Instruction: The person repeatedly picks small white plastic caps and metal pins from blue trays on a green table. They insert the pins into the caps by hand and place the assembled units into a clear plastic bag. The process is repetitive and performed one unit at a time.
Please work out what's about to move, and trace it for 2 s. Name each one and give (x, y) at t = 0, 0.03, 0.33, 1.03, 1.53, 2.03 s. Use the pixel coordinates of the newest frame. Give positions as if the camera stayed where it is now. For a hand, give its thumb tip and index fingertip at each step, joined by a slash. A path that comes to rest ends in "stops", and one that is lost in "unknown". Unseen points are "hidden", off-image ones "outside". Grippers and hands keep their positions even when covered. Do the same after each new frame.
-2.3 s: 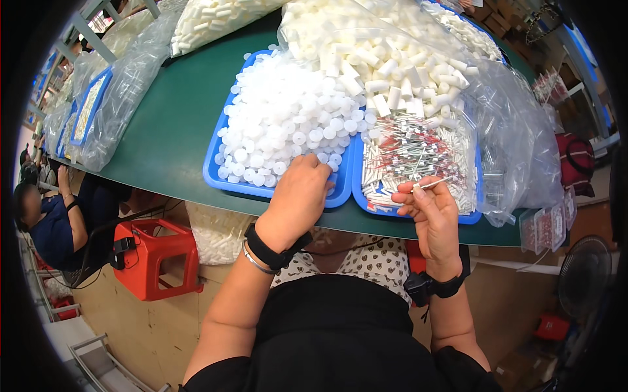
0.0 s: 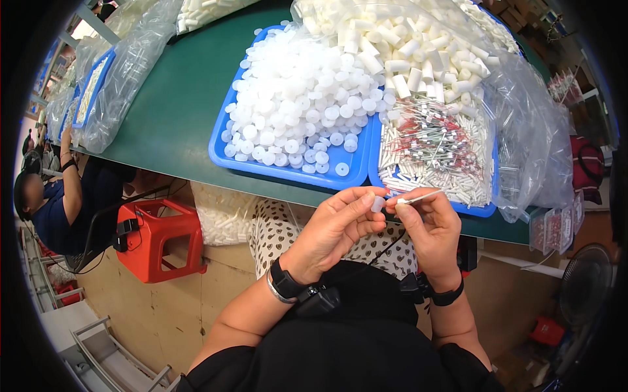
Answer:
thin pin with white tip: (419, 197) (420, 197) (415, 208) (424, 197) (391, 204) (385, 208)
right hand: (401, 207)/(403, 199) (401, 206)/(403, 198) (397, 208)/(403, 199) (400, 204)/(404, 196) (393, 213)/(394, 203) (385, 213)/(384, 208)

